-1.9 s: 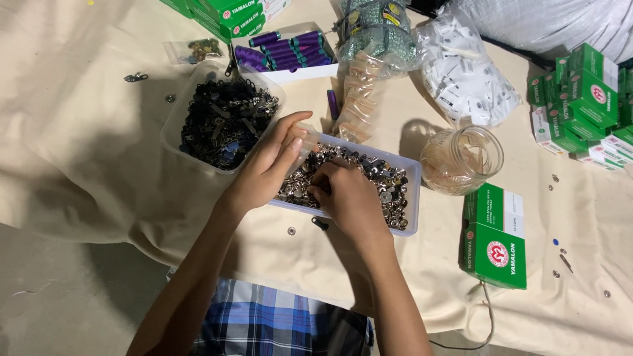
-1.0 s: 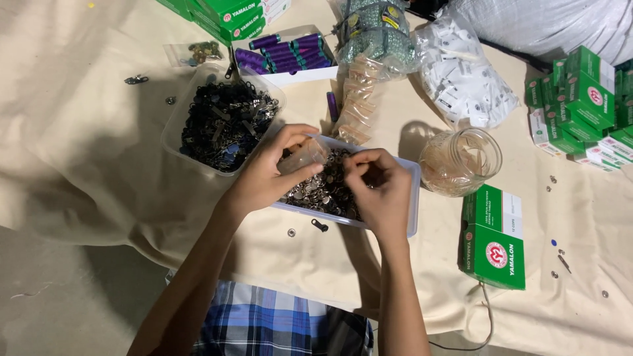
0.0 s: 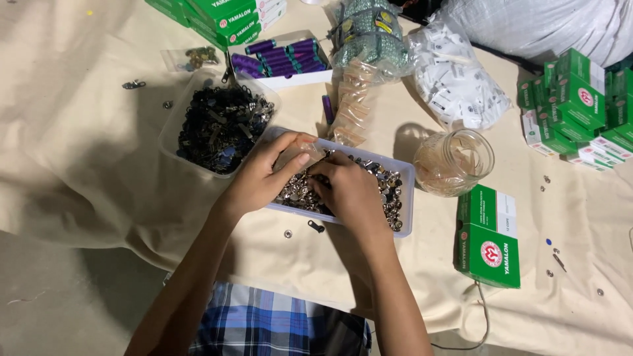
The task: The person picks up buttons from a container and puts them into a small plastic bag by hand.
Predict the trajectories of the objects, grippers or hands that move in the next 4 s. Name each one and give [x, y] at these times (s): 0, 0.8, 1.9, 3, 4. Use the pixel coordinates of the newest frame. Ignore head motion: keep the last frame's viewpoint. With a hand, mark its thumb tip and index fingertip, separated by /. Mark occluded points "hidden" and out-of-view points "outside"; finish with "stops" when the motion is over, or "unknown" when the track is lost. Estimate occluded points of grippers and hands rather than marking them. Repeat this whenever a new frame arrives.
small metal button: hidden [323, 177] [323, 162] hidden hidden
left hand: [306, 157]/[313, 143] [311, 170]/[316, 144] [318, 180]/[321, 148] [305, 156]/[312, 137] [303, 156]/[313, 140]
right hand: [316, 186]/[311, 177] [326, 187]/[318, 173] [330, 168]/[319, 155] [304, 201]/[298, 193] [313, 189]/[307, 185]

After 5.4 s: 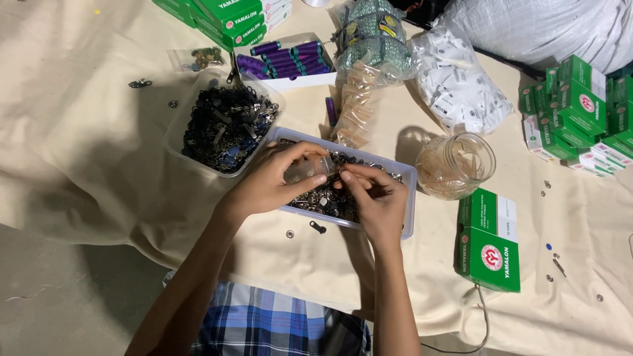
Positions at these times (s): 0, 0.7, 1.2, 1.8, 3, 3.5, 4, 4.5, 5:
small clear plastic bag: [310, 168] [305, 156] [309, 157] [310, 163] [310, 174] [310, 156] [307, 156] [308, 155] [309, 167]
left hand: [321, 180]/[327, 157] [306, 152]/[318, 145] [309, 153]/[319, 146] [316, 170]/[323, 149] [322, 192]/[328, 160] [311, 153]/[319, 141] [304, 145]/[316, 134] [305, 149]/[316, 137] [321, 180]/[323, 150]
right hand: [338, 175]/[343, 164] [313, 190]/[309, 183] [315, 193]/[312, 187] [337, 178]/[333, 172] [358, 167]/[353, 161] [339, 175]/[335, 167] [331, 188]/[325, 182] [318, 189]/[316, 180] [339, 171]/[346, 159]

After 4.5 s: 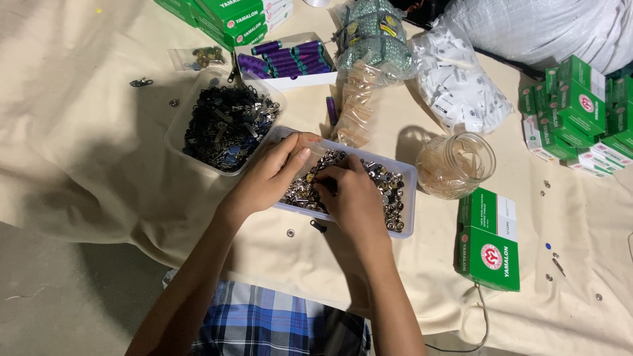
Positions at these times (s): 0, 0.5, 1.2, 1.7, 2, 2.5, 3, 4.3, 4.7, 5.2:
small clear plastic bag: [310, 153] [311, 165] [311, 161] [308, 157] [310, 156] [310, 158] [309, 167] [308, 155] [310, 157] [312, 158]
left hand: [307, 147]/[318, 136] [322, 179]/[325, 148] [308, 153]/[322, 148] [301, 143]/[316, 143] [309, 152]/[318, 143] [314, 160]/[325, 144] [324, 179]/[332, 152] [298, 142]/[319, 148] [299, 143]/[320, 148] [305, 149]/[320, 151]
right hand: [320, 188]/[317, 179] [340, 170]/[347, 158] [334, 171]/[338, 156] [307, 196]/[300, 188] [305, 194]/[302, 187] [344, 164]/[338, 165] [338, 165]/[335, 161] [358, 185]/[358, 178] [322, 198]/[323, 182] [359, 183]/[354, 171]

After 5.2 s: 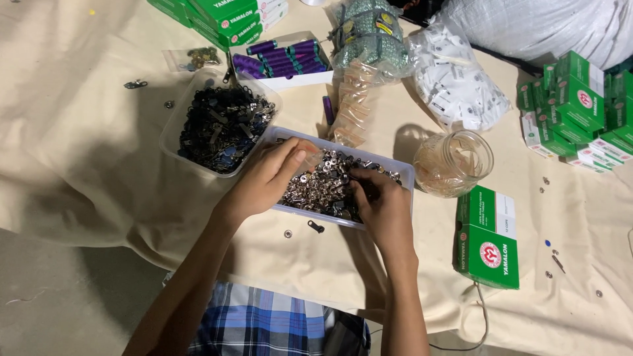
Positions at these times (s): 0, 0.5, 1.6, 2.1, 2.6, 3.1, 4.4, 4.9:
small clear plastic bag: [308, 158] [308, 158] [308, 174] [314, 166] [312, 166] [309, 170] [309, 175] [309, 178]
small metal button: hidden hidden hidden hidden hidden hidden [351, 187] [330, 180]
left hand: [300, 149]/[315, 152] [300, 150]/[316, 151] [325, 193]/[329, 164] [313, 161]/[326, 159] [311, 163]/[320, 158] [319, 186]/[321, 157] [322, 197]/[323, 161] [321, 203]/[324, 167]
right hand: [356, 183]/[351, 171] [351, 185]/[348, 174] [333, 176]/[328, 172] [378, 176]/[379, 174] [350, 190]/[349, 180] [363, 179]/[363, 180] [354, 191]/[355, 188] [327, 187]/[332, 174]

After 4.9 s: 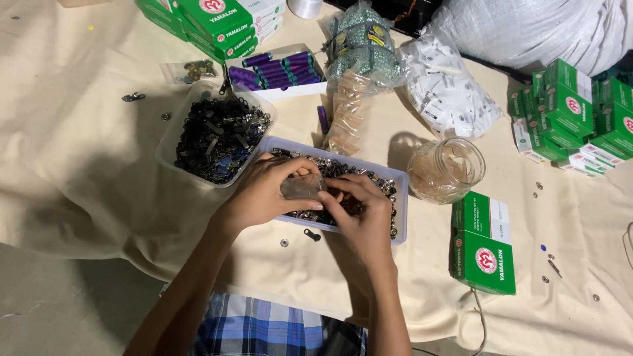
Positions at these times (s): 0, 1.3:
right hand: [320, 195]/[326, 183] [357, 196]/[362, 187]

